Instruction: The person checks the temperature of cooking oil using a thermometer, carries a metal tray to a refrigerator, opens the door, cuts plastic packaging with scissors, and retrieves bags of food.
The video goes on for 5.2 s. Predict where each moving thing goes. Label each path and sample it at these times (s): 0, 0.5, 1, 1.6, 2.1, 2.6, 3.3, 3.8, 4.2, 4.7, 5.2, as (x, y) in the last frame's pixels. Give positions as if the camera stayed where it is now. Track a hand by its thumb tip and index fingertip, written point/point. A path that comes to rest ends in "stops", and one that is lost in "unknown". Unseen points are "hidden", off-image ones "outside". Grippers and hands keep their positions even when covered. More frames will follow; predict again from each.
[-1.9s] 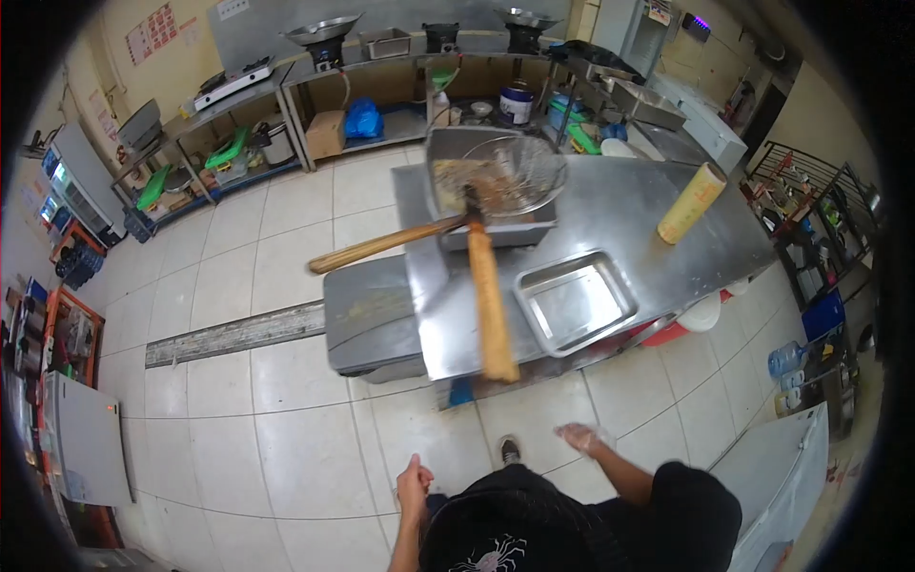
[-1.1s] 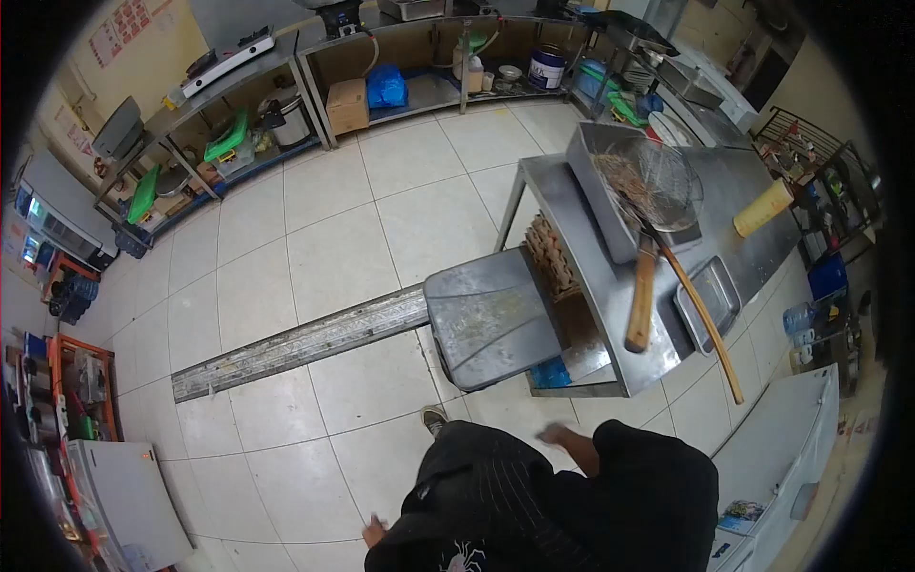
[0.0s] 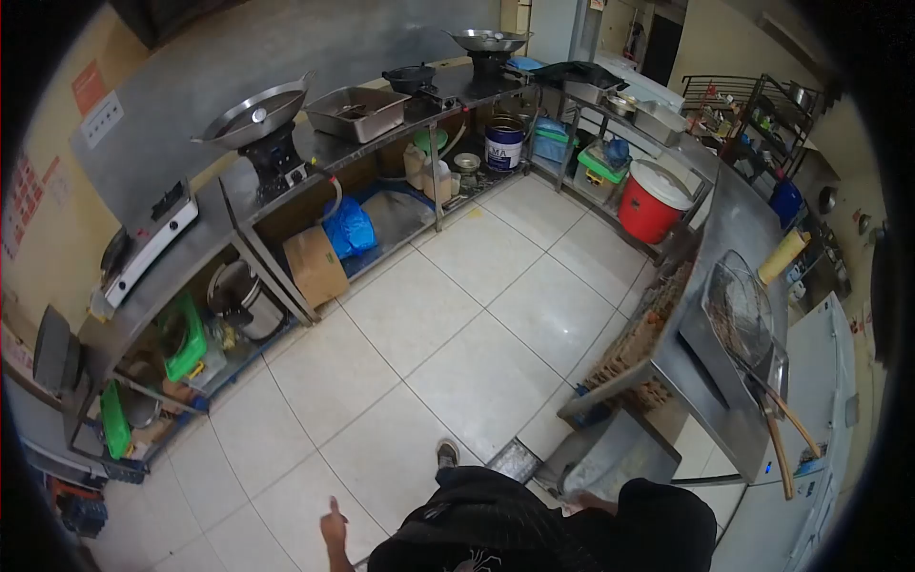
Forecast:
shallow steel tray: (775, 377) (775, 377) (775, 377) (775, 377) (775, 377) (775, 377) (775, 377) (790, 365) (845, 288) (663, 377) (560, 501)
left hand: (330, 498)/(345, 521) (339, 413)/(341, 425) (362, 198)/(361, 204) (430, 164)/(427, 172) (514, 149)/(502, 152) (633, 196)/(629, 199) (777, 316)/(773, 325) (793, 325)/(786, 329) (824, 230)/(826, 242) (730, 315)/(725, 321) (647, 495)/(646, 487)
right hand: (561, 504)/(555, 494) (462, 281)/(467, 285) (498, 330)/(500, 339) (533, 139)/(535, 147) (472, 258)/(465, 265) (572, 272)/(563, 275) (585, 250)/(578, 249) (577, 227)/(576, 224) (529, 258)/(527, 258) (605, 271)/(599, 281) (560, 434)/(541, 456)

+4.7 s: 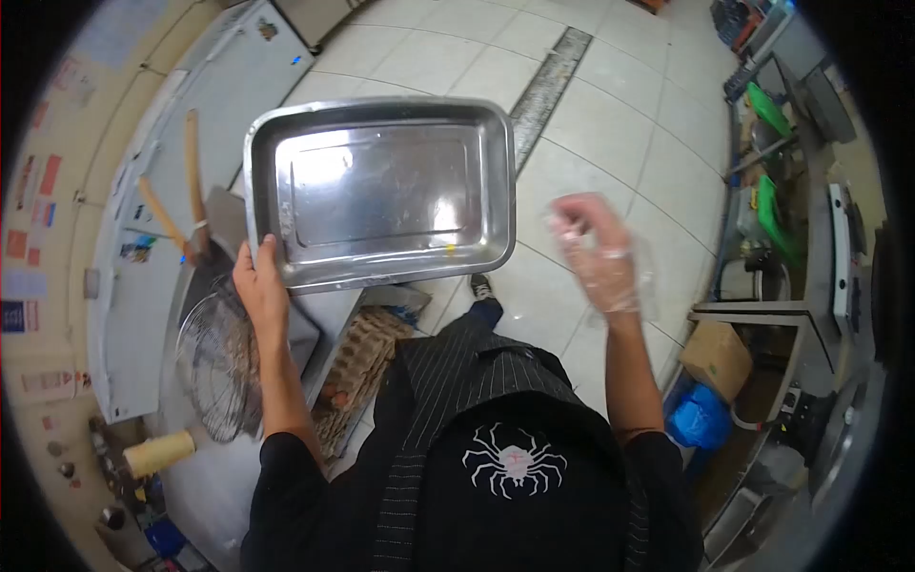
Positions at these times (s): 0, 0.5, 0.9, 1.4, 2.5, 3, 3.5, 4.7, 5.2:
shallow steel tray: (379, 190) (476, 69) (475, 38) outside outside outside outside outside outside
left hand: (266, 234)/(275, 234) (401, 65)/(399, 78) (422, 27)/(414, 36) (403, 0)/(399, 8) outside outside outside outside outside
right hand: (555, 221)/(559, 208) (512, 112)/(519, 101) (530, 75)/(528, 76) (534, 25)/(539, 29) outside outside outside outside outside

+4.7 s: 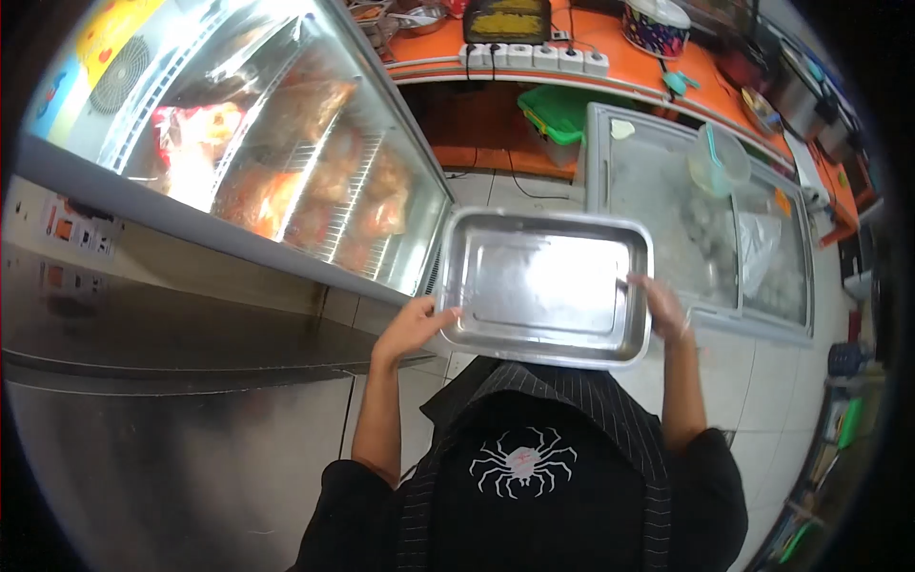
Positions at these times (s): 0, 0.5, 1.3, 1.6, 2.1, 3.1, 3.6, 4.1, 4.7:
shallow steel tray: (545, 286) (692, 235) (678, 234) stops
glass refrigerator door: (279, 157) (279, 157) (296, 122) (306, 123) (462, 53) (506, 56) stops
left hand: (453, 312)/(446, 313) (442, 359)/(462, 361) (236, 260)/(247, 244) (279, 281)/(298, 265) (480, 370)/(487, 377) (561, 302)/(571, 310) (644, 336)/(635, 344) (660, 343)/(655, 359) (687, 368)/(686, 384)
right hand: (638, 283)/(629, 274) (710, 280)/(702, 276) (673, 289)/(669, 294) (537, 220)/(538, 211) (577, 106)/(562, 108) (800, 194)/(793, 199) (747, 118)/(748, 117) (734, 94)/(737, 94) (729, 82)/(731, 88)

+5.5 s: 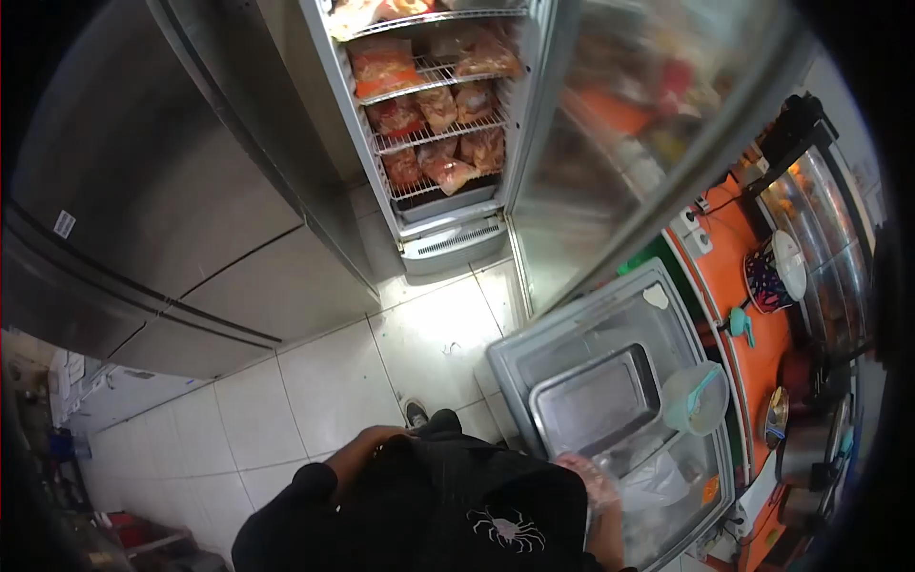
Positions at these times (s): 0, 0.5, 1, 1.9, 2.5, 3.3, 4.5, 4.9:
pink-handled scissors: (649, 399) (394, 411) (417, 296) (479, 203) (512, 173) (471, 147) (496, 125) (506, 131)
bundle of clear plastic gloves: hidden hidden hidden hidden hidden (442, 160) (466, 154) (463, 155)
left hand: (413, 438)/(416, 438) (330, 366)/(331, 365) (329, 296)/(330, 299) (421, 180)/(436, 190) (459, 196)/(458, 198) (445, 130)/(450, 126) (462, 139)/(468, 131) (457, 132)/(466, 132)
right hand: (564, 461)/(557, 459) (395, 409)/(406, 408) (415, 284)/(421, 302) (472, 205)/(483, 212) (501, 174)/(511, 178) (480, 141)/(472, 145) (482, 127)/(486, 127) (486, 133)/(498, 132)

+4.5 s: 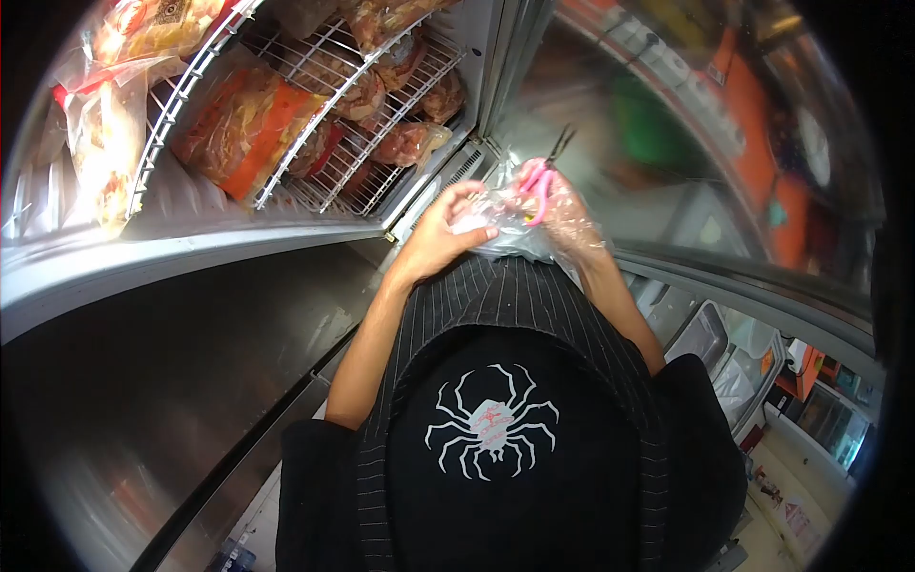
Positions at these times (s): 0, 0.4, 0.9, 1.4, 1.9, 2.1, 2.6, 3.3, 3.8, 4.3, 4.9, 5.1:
pink-handled scissors: (543, 174) (567, 184) (636, 176) (685, 145) (641, 116) (617, 128) (592, 161) (506, 183) (438, 197) (437, 239) (423, 268) (423, 260)
bundle of clear plastic gloves: (500, 229) (497, 234) (505, 245) (493, 249) (484, 251) stops
clear plastic glove: hidden hidden hidden (561, 174) (520, 167) (517, 168) (488, 184) (439, 204) (423, 219) (425, 186) hidden hidden
left hand: (491, 223)/(483, 186) (480, 220)/(480, 189) (486, 274)/(505, 239) (511, 269)/(504, 248) (427, 157)/(447, 147) (451, 176)/(467, 174) (425, 187)/(434, 197) (397, 202)/(389, 202) (410, 204)/(399, 187) (396, 207)/(405, 183) (301, 192)/(350, 138) (306, 184)/(372, 139)
right hand: (517, 186)/(522, 179) (530, 196)/(546, 179) (592, 174)/(616, 153) (630, 133)/(660, 113) (589, 115)/(611, 97) (570, 121)/(597, 110) (570, 148)/(587, 136) (486, 194)/(494, 174) (432, 196)/(431, 172) (419, 236)/(421, 217) (407, 270)/(408, 253) (410, 262)/(407, 243)

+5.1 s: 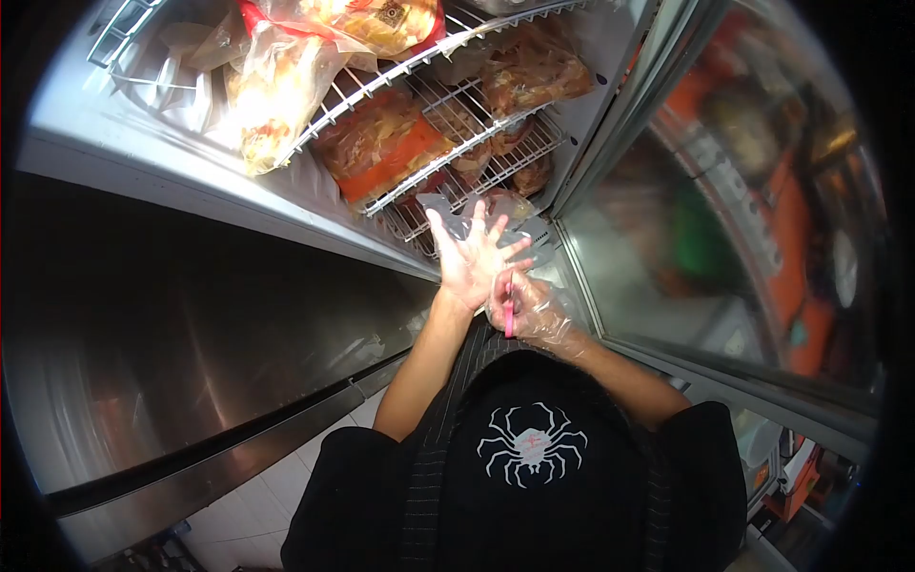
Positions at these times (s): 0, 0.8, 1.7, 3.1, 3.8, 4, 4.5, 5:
pink-handled scissors: (509, 306) (509, 309) (565, 282) (456, 194) (453, 176) (449, 181) (426, 186) (406, 199)
red and clear bag of meat: (424, 185) (424, 185) (427, 186) (437, 215) (432, 216) (431, 217) (426, 218) (401, 214)
left hand: (428, 211)/(487, 194) (448, 186)/(448, 187) (408, 189)/(401, 189) (394, 177)/(402, 204) (409, 183)/(417, 179) (411, 189)/(418, 184) (409, 183)/(414, 177) (382, 189)/(389, 185)
right hand: (497, 305)/(501, 288) (514, 281)/(508, 285) (556, 280)/(558, 275) (491, 223)/(490, 187) (491, 185)/(478, 169) (487, 193)/(472, 167) (463, 201)/(458, 178) (436, 203)/(433, 200)

